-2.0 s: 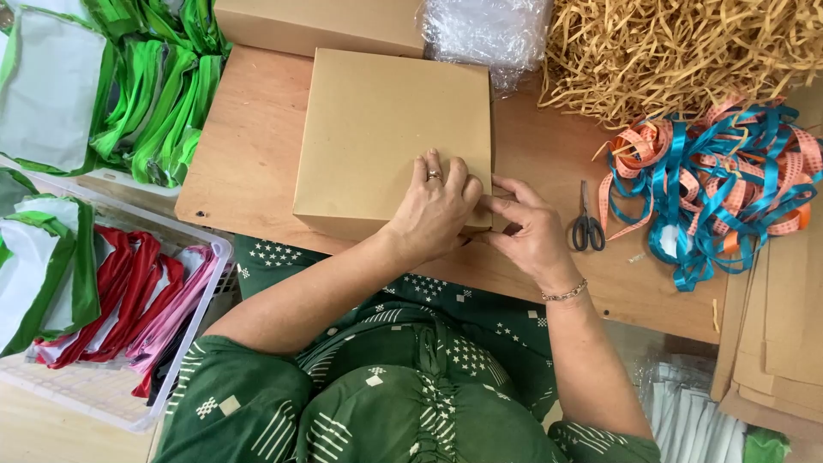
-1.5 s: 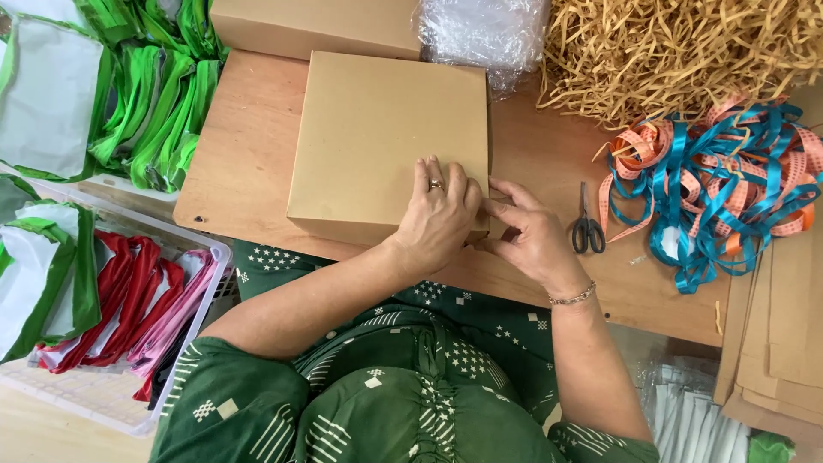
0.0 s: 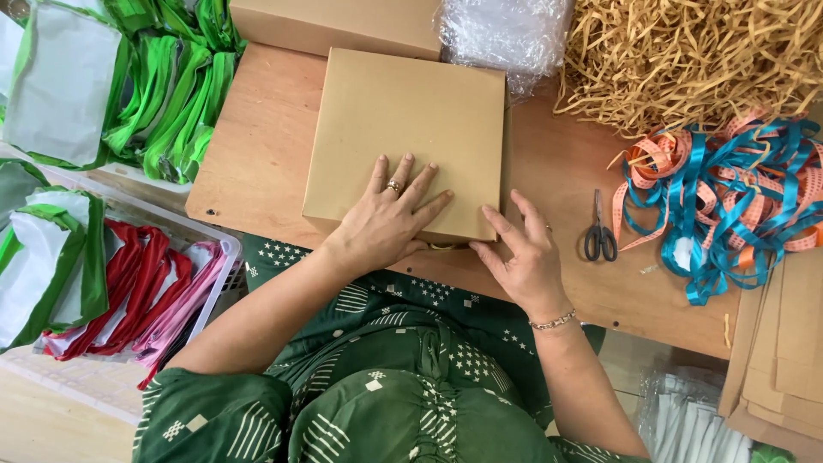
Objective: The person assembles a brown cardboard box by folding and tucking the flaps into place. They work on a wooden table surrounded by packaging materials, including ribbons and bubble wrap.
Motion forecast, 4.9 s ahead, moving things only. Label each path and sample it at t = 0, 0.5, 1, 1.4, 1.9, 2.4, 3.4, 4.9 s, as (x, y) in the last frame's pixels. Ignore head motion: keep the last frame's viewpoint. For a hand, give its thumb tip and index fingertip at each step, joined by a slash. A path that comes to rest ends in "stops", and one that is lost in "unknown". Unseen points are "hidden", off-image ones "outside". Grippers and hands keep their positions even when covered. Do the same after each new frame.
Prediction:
brown cardboard box: (408, 144) (415, 150) (499, 174) (504, 175) (510, 174) stops
left hand: (421, 250)/(450, 194) (372, 249)/(313, 138) (420, 257)/(404, 154) (418, 250)/(403, 203) (429, 252)/(412, 209) (422, 250)/(413, 208) (443, 255)/(465, 210) (491, 266)/(503, 232)
right hand: (473, 242)/(485, 207) (477, 251)/(507, 199) (550, 263)/(587, 237) (449, 246)/(464, 213) (457, 252)/(472, 214) (473, 258)/(470, 211) (548, 293)/(608, 228) (531, 275)/(604, 237)

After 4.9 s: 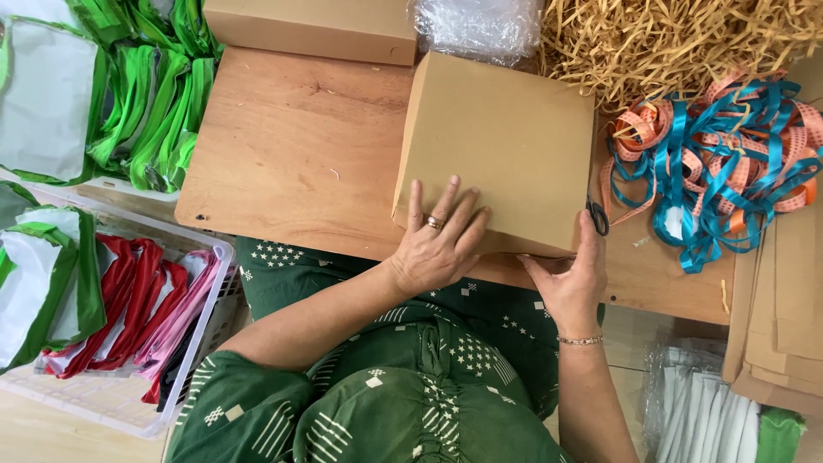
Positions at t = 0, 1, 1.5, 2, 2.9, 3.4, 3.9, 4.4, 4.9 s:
left hand: (481, 248)/(489, 212) (492, 252)/(496, 219) (485, 255)/(493, 220) (484, 258)/(494, 218) (492, 253)/(495, 216) (487, 245)/(495, 217) (503, 245)/(517, 221) stops
right hand: (522, 254)/(590, 209) (514, 256)/(582, 207) (516, 258)/(580, 211) (522, 262)/(522, 264) (518, 255)/(526, 262) (514, 252)/(549, 245) (532, 261)/(564, 237) (510, 255)/(558, 254) (571, 260)/(599, 243)

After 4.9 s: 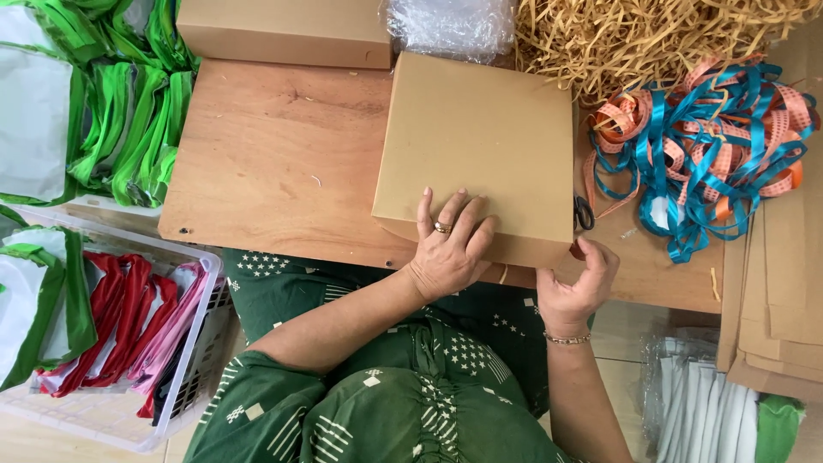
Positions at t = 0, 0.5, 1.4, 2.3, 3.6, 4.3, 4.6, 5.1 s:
left hand: (490, 243)/(493, 219) (492, 243)/(503, 224) (493, 239)/(506, 229) (503, 245)/(509, 225) (499, 234)/(507, 226) (498, 234)/(507, 225) (496, 241)/(501, 227) (502, 271)/(484, 227)
right hand: (556, 256)/(582, 238) (516, 248)/(569, 223) (528, 269)/(545, 248) (500, 263)/(515, 263) (547, 257)/(550, 255) (557, 252)/(571, 239) (557, 249)/(573, 229) (555, 235)/(534, 230)

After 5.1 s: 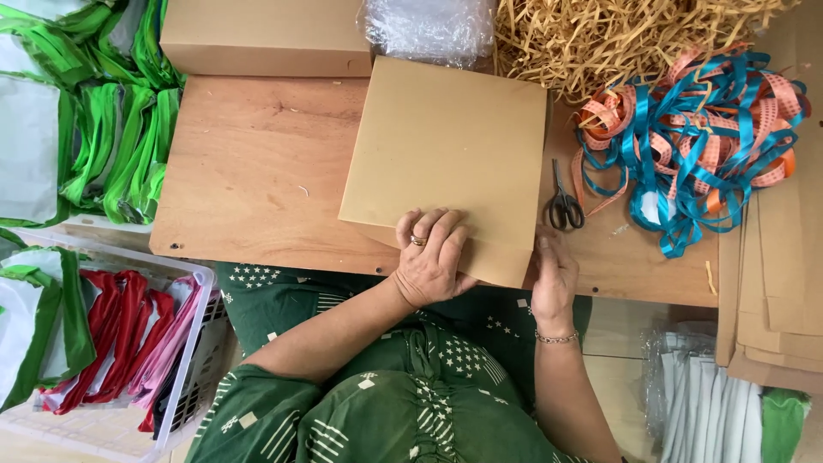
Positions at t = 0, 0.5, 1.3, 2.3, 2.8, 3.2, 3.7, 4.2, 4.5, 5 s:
brown cardboard box: (447, 159) (443, 158) (439, 157) (439, 157) (427, 170) (428, 171) (423, 174) (418, 183) (412, 188) (410, 187)
left hand: (488, 274)/(469, 230) (479, 258)/(478, 216) (507, 272)/(486, 220) (510, 284)/(478, 221) (508, 112)/(487, 88) (511, 128)/(483, 89) (544, 117)/(518, 93) (537, 149)/(512, 114) (523, 152)/(502, 118) (522, 150)/(499, 118)
right hand: (543, 235)/(522, 231) (539, 207)/(529, 201) (541, 156)/(541, 156) (541, 149)/(552, 113) (527, 156)/(524, 167) (513, 120)/(510, 133) (512, 149)/(525, 160) (544, 153)/(536, 147) (535, 155)/(519, 179) (516, 161)/(503, 164)

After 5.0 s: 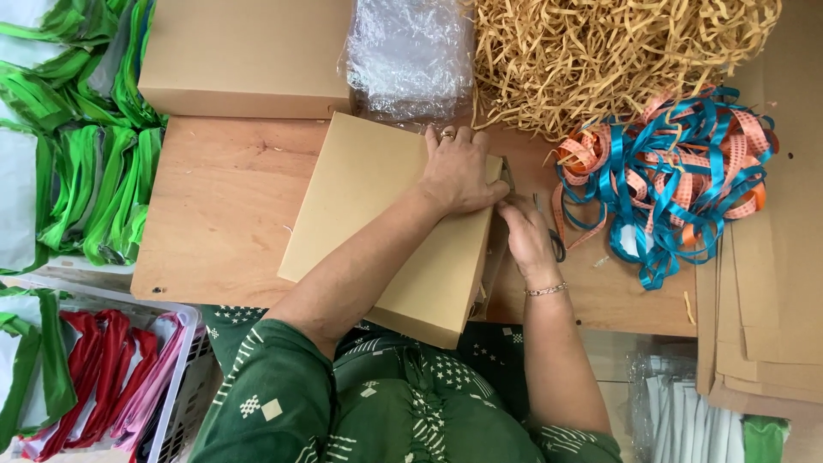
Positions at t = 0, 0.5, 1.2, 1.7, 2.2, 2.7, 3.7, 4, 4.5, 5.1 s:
brown cardboard box: (393, 224) (395, 222) (398, 221) (385, 225) (399, 226) (392, 219) (412, 207) (412, 203) (417, 202) (419, 200)
left hand: (502, 188)/(479, 155) (497, 167)/(482, 155) (499, 169)/(482, 160) (507, 210)/(495, 162) (383, 147)/(360, 115) (337, 177)/(324, 184) (409, 323)/(422, 232) (410, 287)/(443, 250) (431, 322)/(449, 241) (433, 325)/(449, 241)
right hand: (496, 198)/(485, 198) (504, 202)/(514, 201) (505, 190)/(510, 188) (489, 191)/(489, 172) (497, 196)/(497, 191) (471, 200)/(463, 205) (502, 232)/(511, 203) (506, 261)/(524, 224) (432, 314)/(456, 325) (476, 304)/(473, 321)

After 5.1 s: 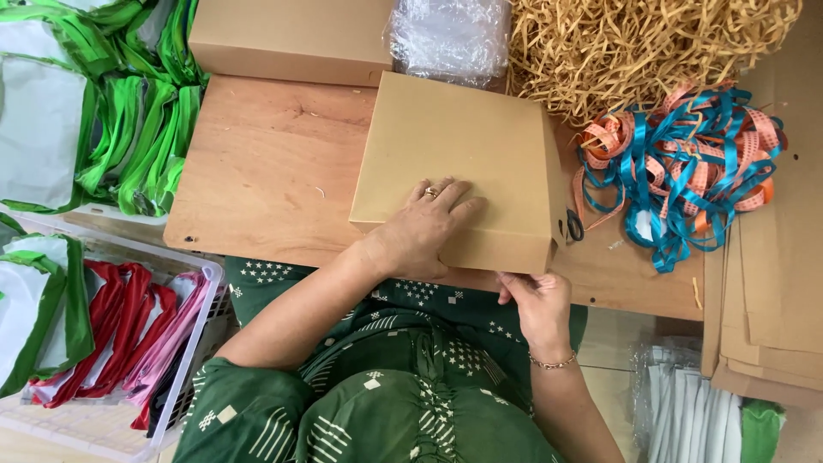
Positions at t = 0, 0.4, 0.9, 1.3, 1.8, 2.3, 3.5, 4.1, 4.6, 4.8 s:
brown cardboard box: (454, 165) (455, 165) (459, 165) (455, 166) (450, 166) (426, 161) (408, 164) (405, 195) (424, 195) (416, 191)
left hand: (460, 283)/(481, 204) (439, 270)/(478, 204) (450, 256)/(480, 205) (448, 247)/(474, 210) (486, 273)/(500, 216) (497, 263)/(513, 237) (411, 241)/(334, 208) (366, 229)/(305, 212) (370, 227)/(322, 199) (356, 226)/(311, 191)
right hand: (500, 270)/(497, 285) (536, 252)/(543, 249) (533, 227)/(541, 234) (546, 265)/(535, 242) (534, 249)/(532, 238) (490, 259)/(492, 248) (485, 122)/(499, 97) (476, 167)/(497, 157) (506, 195)/(529, 175) (499, 205)/(527, 177)

